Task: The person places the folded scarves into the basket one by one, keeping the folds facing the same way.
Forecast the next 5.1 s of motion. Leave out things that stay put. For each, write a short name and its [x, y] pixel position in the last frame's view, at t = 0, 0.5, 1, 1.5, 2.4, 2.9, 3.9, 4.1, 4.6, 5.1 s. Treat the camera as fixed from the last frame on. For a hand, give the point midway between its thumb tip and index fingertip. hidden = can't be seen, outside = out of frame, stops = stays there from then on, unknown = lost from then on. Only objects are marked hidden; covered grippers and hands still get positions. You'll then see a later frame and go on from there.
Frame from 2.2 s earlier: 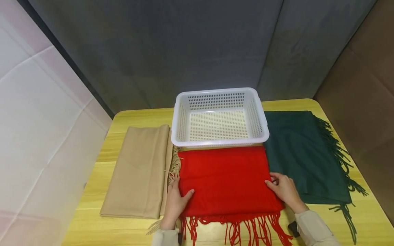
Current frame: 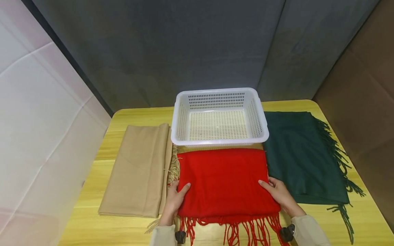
red fringed scarf: [226, 183] [226, 183] [226, 184] [226, 183] [226, 185] [228, 185] [229, 184] [230, 182] [232, 181] [233, 176]
left hand: [180, 181] [180, 182] [180, 181] [179, 178] [179, 180] [183, 180] [181, 174] [180, 172] [179, 171] [175, 168]
right hand: [250, 179] [252, 178] [253, 176] [253, 172] [256, 167] [256, 169] [259, 166] [263, 163] [268, 163] [273, 157]

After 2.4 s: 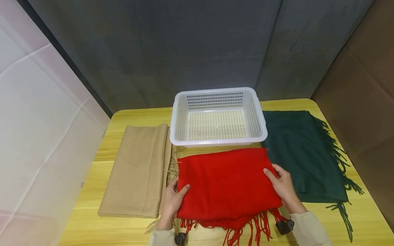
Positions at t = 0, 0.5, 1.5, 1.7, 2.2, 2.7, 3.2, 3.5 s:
red fringed scarf: [226, 184] [228, 185] [229, 184] [229, 182] [232, 181] [232, 176] [227, 167] [224, 157]
left hand: [178, 180] [183, 180] [181, 174] [180, 172] [179, 171] [174, 168] [168, 160] [164, 148]
right hand: [255, 167] [255, 168] [258, 165] [262, 162] [267, 162] [272, 156] [268, 146] [264, 140]

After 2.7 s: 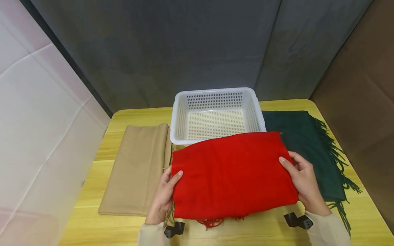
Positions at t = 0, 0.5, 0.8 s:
red fringed scarf: [231, 175] [227, 166] [224, 156]
left hand: [175, 167] [168, 159] [164, 147]
right hand: [271, 155] [267, 146] [263, 139]

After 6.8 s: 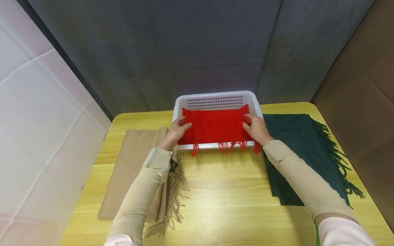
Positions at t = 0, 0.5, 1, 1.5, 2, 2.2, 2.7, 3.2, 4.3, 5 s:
left hand: [180, 120] [172, 132] [161, 156] [146, 184] [136, 203] [132, 207] [126, 211] [126, 212] [133, 204] [132, 206]
right hand: [234, 120] [233, 133] [232, 152] [225, 172] [204, 189] [196, 185] [184, 173] [173, 172] [166, 169] [164, 173]

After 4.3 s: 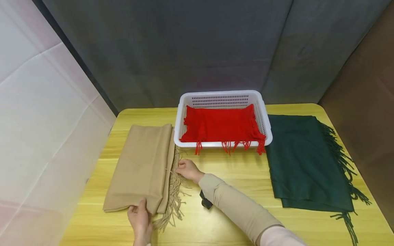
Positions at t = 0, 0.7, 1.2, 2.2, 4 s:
beige fringed scarf: [143, 167] [146, 169] [151, 175] [152, 183] [158, 201]
left hand: [135, 199] [134, 201] [143, 204] [133, 213] [116, 235]
right hand: [168, 166] [166, 169] [167, 166] [172, 169] [181, 202]

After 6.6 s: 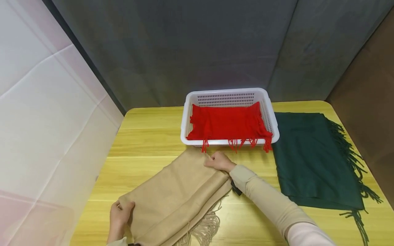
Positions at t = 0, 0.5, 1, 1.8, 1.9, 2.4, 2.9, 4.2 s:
beige fringed scarf: [175, 200] [182, 201] [199, 194] [216, 188] [217, 188] stops
left hand: [119, 200] [125, 193] [144, 173] [167, 159] [168, 158] [168, 165] [167, 175] [170, 171]
right hand: [201, 164] [209, 170] [227, 179] [248, 183] [250, 182] [254, 182] [252, 182] [253, 174]

